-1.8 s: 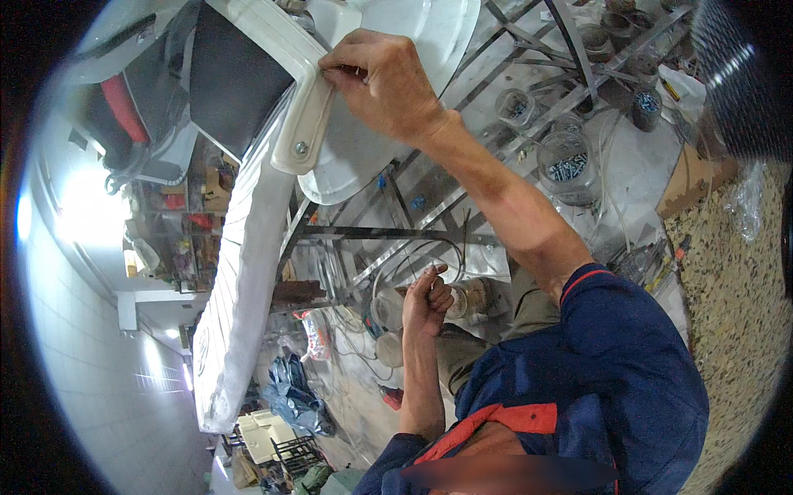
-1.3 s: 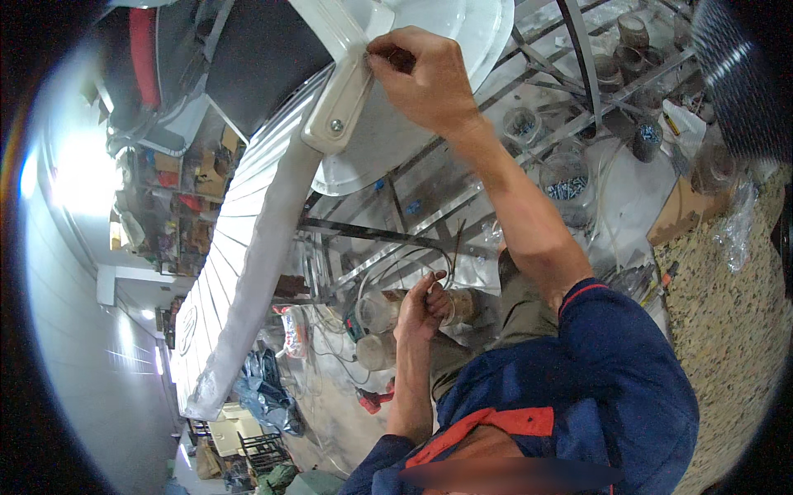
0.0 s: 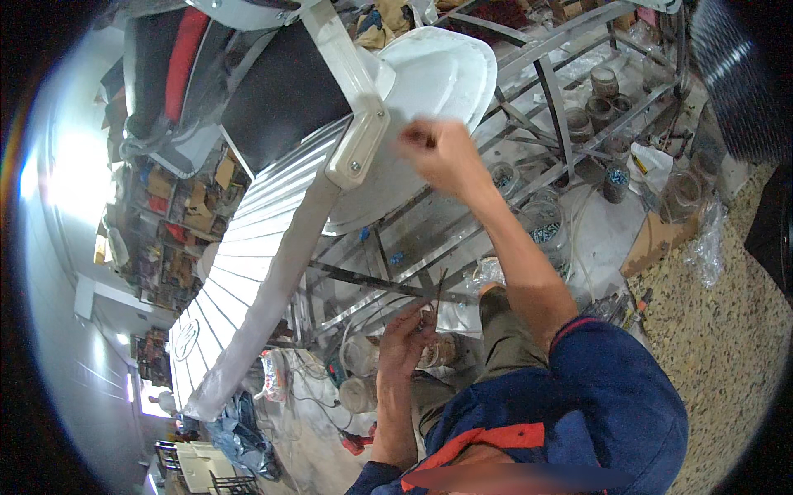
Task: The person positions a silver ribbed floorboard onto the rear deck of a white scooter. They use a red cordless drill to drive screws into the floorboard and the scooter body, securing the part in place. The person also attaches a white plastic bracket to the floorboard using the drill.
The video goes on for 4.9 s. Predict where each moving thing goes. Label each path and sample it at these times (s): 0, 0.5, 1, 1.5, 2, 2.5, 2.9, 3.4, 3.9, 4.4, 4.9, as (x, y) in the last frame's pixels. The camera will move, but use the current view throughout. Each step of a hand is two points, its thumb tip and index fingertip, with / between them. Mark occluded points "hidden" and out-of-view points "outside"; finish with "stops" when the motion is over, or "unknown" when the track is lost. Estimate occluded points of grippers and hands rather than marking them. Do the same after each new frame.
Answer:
red cordless drill: (356, 442) (356, 442) (356, 442) (356, 442) (356, 442) (356, 442) (356, 442) (364, 439) (367, 438) (351, 455) (357, 378)
small silver screw: hidden (408, 275) (346, 20) (328, 20) (326, 21) (324, 22) hidden hidden hidden hidden hidden
handful of small screws: (425, 316) (416, 291) hidden hidden hidden hidden hidden hidden hidden hidden hidden
left hand: (418, 313)/(424, 303) (405, 276)/(415, 265) (417, 302)/(420, 307) (408, 310)/(409, 312) (410, 308)/(411, 309) (399, 319)/(407, 316) (366, 365)/(368, 350) (347, 435)/(353, 435) (363, 438)/(360, 446) (345, 444)/(333, 454) (339, 384)/(336, 392)
right hand: (397, 156)/(404, 152) (420, 277)/(415, 269) (350, 22)/(350, 20) (336, 21)/(336, 17) (333, 22)/(331, 16) (329, 21)/(339, 18) (362, 4)/(372, 1) outside/(373, 1) outside/(395, 2) (422, 366)/(417, 352) (369, 393)/(362, 358)

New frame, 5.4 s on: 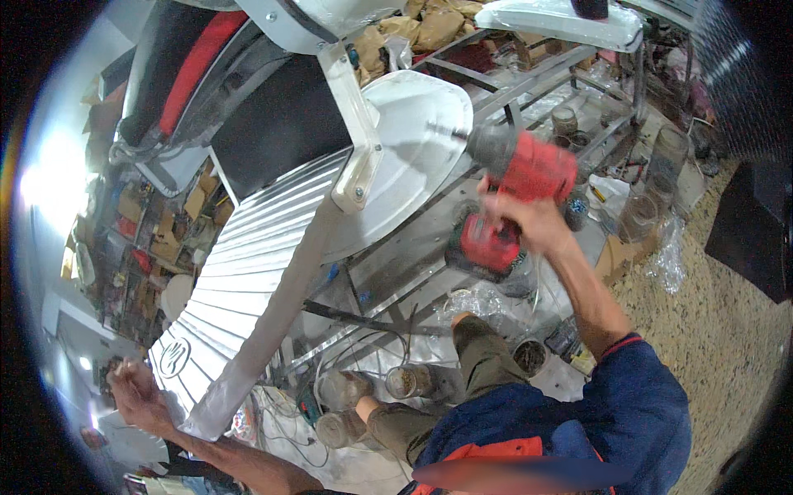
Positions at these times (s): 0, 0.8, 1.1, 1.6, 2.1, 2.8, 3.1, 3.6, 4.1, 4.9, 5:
red cordless drill: (515, 188) (438, 70) (438, 68) (434, 56) (430, 58) (489, 141) (470, 155) (464, 154) (460, 149) stops
left hand: (118, 377)/(121, 369) (123, 353)/(148, 363) (122, 351)/(147, 365) (122, 355)/(143, 366) (129, 355)/(149, 374) (121, 351)/(143, 365) (121, 353)/(143, 371) (121, 356)/(142, 369) stops
right hand: (486, 204)/(482, 198) (416, 85)/(427, 81) (413, 83)/(425, 79) (415, 76)/(434, 75) (416, 76)/(430, 74) (477, 152)/(475, 148) (457, 175)/(458, 170) (450, 176)/(457, 171) (451, 173)/(455, 169) stops

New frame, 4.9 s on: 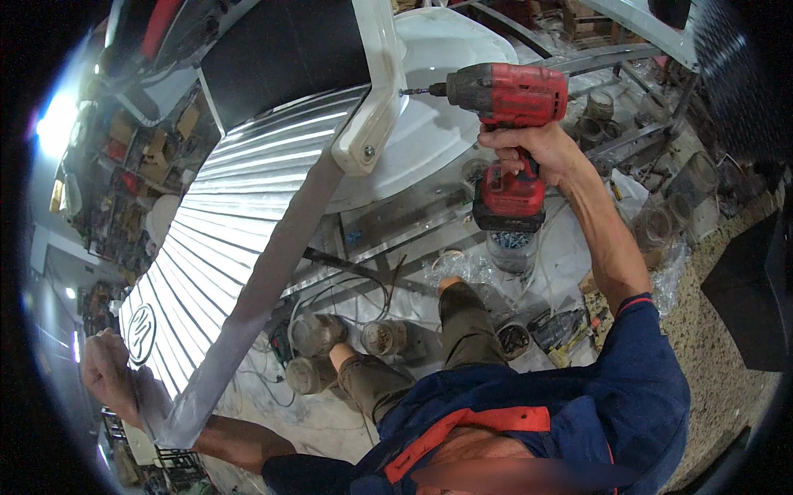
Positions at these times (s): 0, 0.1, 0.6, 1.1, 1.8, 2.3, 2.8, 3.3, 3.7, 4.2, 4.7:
red cordless drill: (514, 121) (514, 121) (510, 173) (507, 173) (508, 163) (506, 160) (491, 251) (536, 347) (594, 471) hidden hidden
silver ribbed floorboard: (230, 241) (230, 244) (233, 247) (236, 246) (240, 244) (240, 243) (282, 215) (316, 244) (333, 242) (481, 181) (523, 122)
left hand: (91, 339)/(109, 343) (93, 339)/(111, 341) (97, 329)/(113, 331) (96, 327)/(112, 328) (93, 328)/(108, 326) (94, 310)/(112, 312) (133, 253)/(134, 261) (117, 271)/(134, 265) (128, 338)/(152, 330) (391, 428)/(390, 384) (171, 364)/(219, 389)
right hand: (485, 139)/(488, 132) (485, 138)/(489, 132) (485, 198)/(484, 187) (485, 199)/(481, 183) (479, 195)/(488, 190) (482, 186)/(482, 173) (471, 274)/(474, 259) (522, 366)/(534, 342) outside/(570, 474) unknown

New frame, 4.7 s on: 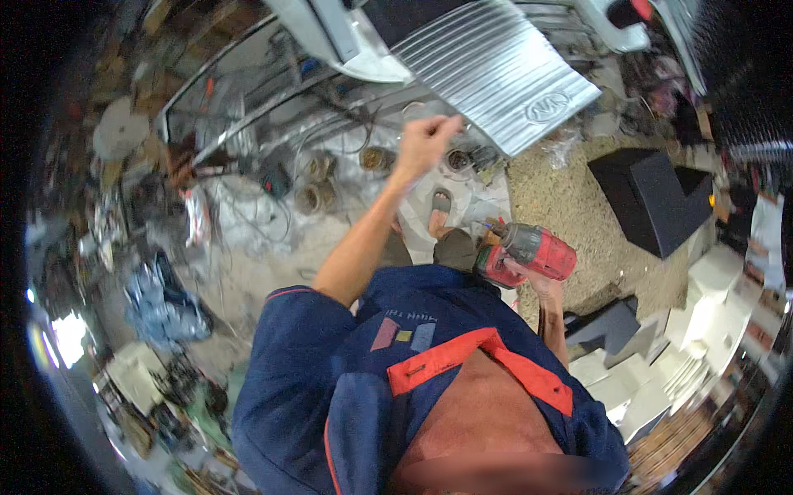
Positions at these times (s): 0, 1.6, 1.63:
red cordless drill: (528, 255) (409, 153) (409, 154)
left hand: (448, 128)/(451, 134) (387, 104)/(392, 105) (386, 101)/(392, 101)
right hand: (505, 261)/(513, 243) (400, 153)/(408, 150) (399, 152)/(410, 148)

